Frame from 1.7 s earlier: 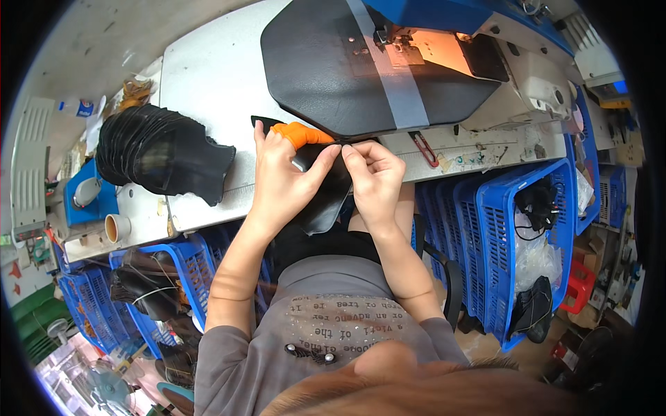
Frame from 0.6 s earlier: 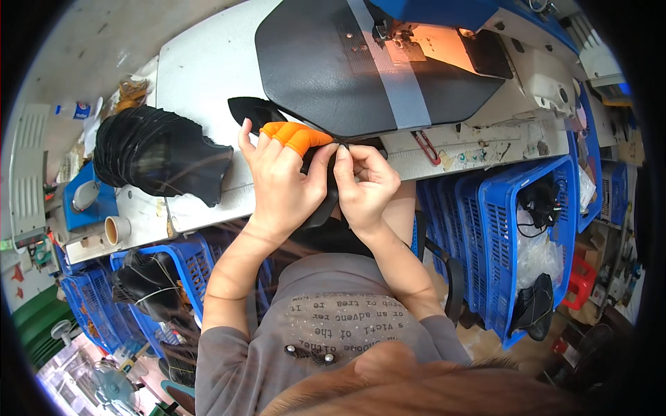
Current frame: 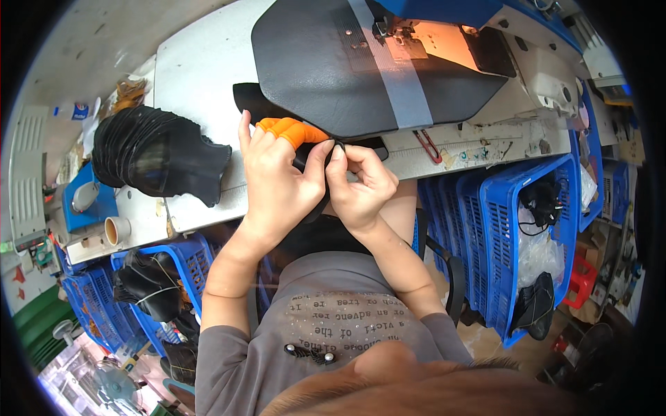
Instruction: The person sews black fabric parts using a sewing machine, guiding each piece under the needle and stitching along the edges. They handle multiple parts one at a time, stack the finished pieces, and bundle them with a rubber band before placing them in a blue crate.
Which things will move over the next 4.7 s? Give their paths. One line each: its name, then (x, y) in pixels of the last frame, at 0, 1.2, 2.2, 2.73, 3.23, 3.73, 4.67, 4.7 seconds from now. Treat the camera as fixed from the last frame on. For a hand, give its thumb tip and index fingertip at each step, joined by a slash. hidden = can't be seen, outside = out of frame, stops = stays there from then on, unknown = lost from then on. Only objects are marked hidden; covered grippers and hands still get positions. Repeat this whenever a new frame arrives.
single black fabric shoe piece: (310, 158) (322, 186) (334, 187) (343, 181) (341, 180) (340, 179) (167, 170) (171, 174)
left hand: (321, 146)/(312, 142) (279, 163)/(278, 158) (309, 170)/(313, 168) (330, 150)/(328, 149) (333, 142)/(330, 143) (331, 142)/(329, 146) (124, 208)/(115, 196) (131, 204)/(120, 196)
right hand: (332, 150)/(337, 150) (361, 198)/(349, 182) (369, 178)/(363, 158) (354, 154)/(350, 150) (355, 150)/(352, 145) (348, 152)/(346, 149) (226, 188)/(195, 177) (225, 197)/(200, 176)

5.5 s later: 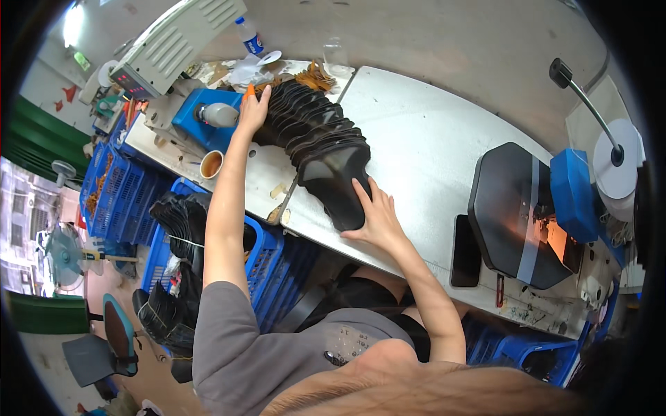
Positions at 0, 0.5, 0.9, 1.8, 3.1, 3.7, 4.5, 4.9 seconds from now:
single black fabric shoe piece: (335, 183) (330, 171) (327, 159) hidden hidden hidden hidden hidden
stack of black fabric shoe pieces: (314, 140) (311, 139) (314, 133) (349, 161) (351, 152) (356, 155) (372, 203) (376, 197)
left hand: (269, 87)/(251, 85) (277, 95)/(272, 103) (289, 124)/(287, 109) (287, 145)/(300, 120) (290, 142)/(324, 125) (302, 121)/(337, 121) (367, 289)/(382, 222) (366, 274)/(376, 209)
right hand: (345, 238)/(355, 179) (346, 201)/(350, 155) (338, 182)/(343, 141) (360, 192)/(391, 173) (359, 198)/(388, 144) (357, 200)/(379, 161) (412, 267)/(427, 237) (526, 283)/(528, 268)

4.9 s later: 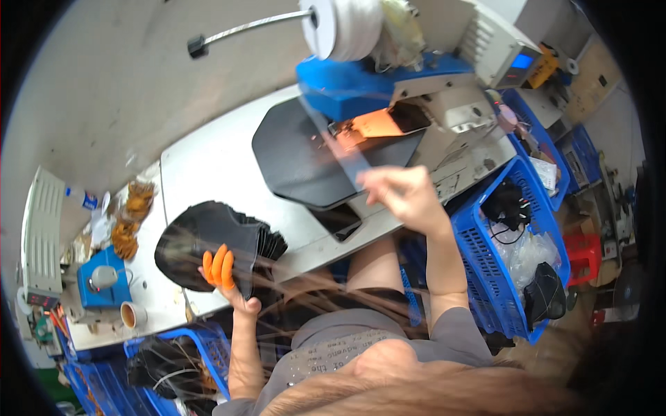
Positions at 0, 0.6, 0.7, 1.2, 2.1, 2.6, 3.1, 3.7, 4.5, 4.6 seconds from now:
stack of black fabric shoe pieces: (216, 245) (218, 245) (218, 245) (218, 245) (219, 243) (215, 247) (213, 249) (215, 260) (213, 253) (214, 251)
white rubber band: hidden hidden hidden (415, 46) (436, 21) (398, 137) (255, 211) (177, 248) (206, 277) (206, 273)
right hand: (374, 185)/(362, 174) (416, 26)/(413, 22) (413, 24)/(411, 21) (416, 45)/(415, 40) (450, 26)/(447, 31) (386, 158)/(360, 160) (247, 202)/(224, 211) (199, 259)/(159, 226) (213, 264)/(177, 207) (213, 260)/(185, 198)

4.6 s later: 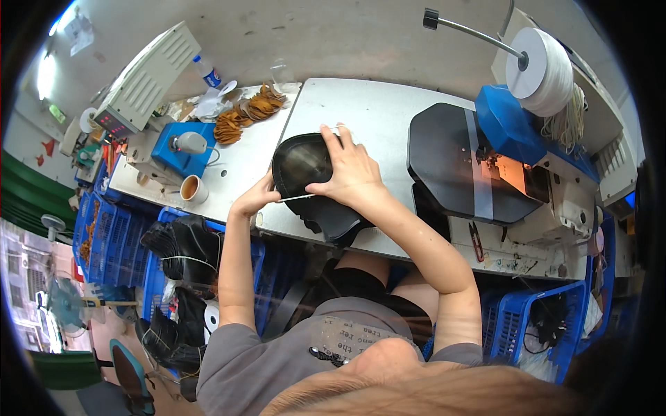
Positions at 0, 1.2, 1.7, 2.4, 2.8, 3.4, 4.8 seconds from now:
stack of black fabric shoe pieces: (316, 184) (319, 178) (328, 208) (339, 227) (339, 236) (342, 244) (338, 186)
white rubber band: (296, 198) (314, 167) (322, 218) (331, 259) (330, 273) (355, 274) (356, 219)
left hand: (283, 198)/(286, 165) (282, 167)/(294, 172) (292, 166)/(306, 173) (332, 181)/(337, 176) (309, 192)/(312, 203) (320, 203)/(329, 203) (298, 176)/(304, 167)
right hand: (314, 191)/(325, 125) (360, 194)/(364, 175) (358, 215)/(370, 179) (366, 221)/(366, 161) (368, 233)/(360, 181) (363, 229)/(363, 190) (336, 219)/(367, 181)

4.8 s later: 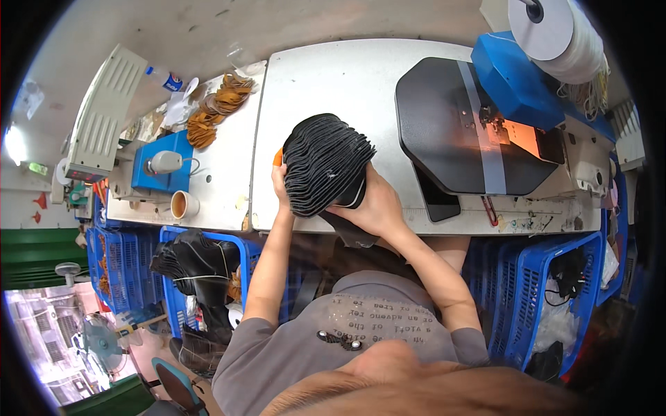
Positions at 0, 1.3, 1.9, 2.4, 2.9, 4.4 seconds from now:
stack of black fabric shoe pieces: (329, 168) (335, 163) (336, 164) (340, 182) (340, 182) (333, 171)
white rubber band: (356, 198) (433, 271) (369, 229) (352, 191) (339, 167) (318, 133)
left hand: (285, 162)/(290, 150) (375, 207)/(363, 187) (354, 203)/(343, 185) (303, 212)/(325, 213) (277, 195)/(302, 179) (276, 153)/(299, 134)
right hand: (332, 208)/(359, 159) (474, 330)/(470, 325) (336, 251)/(371, 189) (378, 164)/(389, 135) (366, 155)/(363, 109) (341, 113)/(340, 107)

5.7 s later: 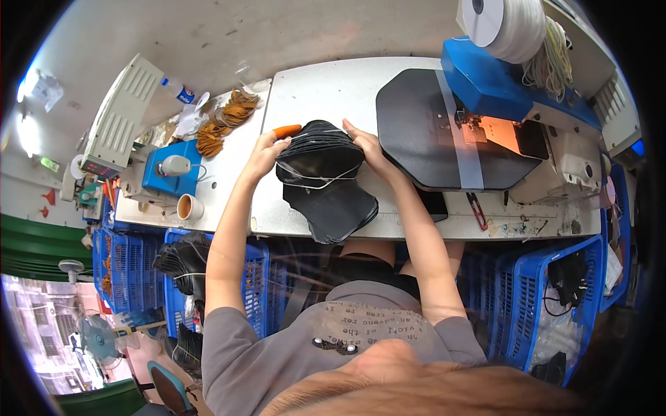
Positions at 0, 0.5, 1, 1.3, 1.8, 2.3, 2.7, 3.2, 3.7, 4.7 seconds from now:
stack of black fabric shoe pieces: (324, 175) (324, 176) (324, 182) (323, 182) (324, 180) (326, 180) (332, 181) (325, 192) stops
white rubber band: (321, 179) (320, 181) (321, 193) (321, 193) (322, 191) (322, 192) (329, 193) (322, 215) hidden hidden
left hand: (289, 141)/(297, 129) (285, 152)/(294, 122) (282, 170)/(287, 146) (283, 161)/(290, 146) (293, 154)/(296, 140) (294, 155)/(299, 143) (288, 149)/(298, 143) (353, 141)/(357, 147) (341, 148)/(347, 130) (324, 143)/(325, 147)
right hand: (354, 145)/(343, 124) (323, 126)/(314, 126) (319, 126)/(319, 136) (320, 126)/(319, 136) (330, 123)/(330, 135) (336, 122)/(331, 133) (345, 128)/(338, 136) (352, 143)/(343, 140) (345, 134)/(343, 142) (367, 147)/(350, 150)

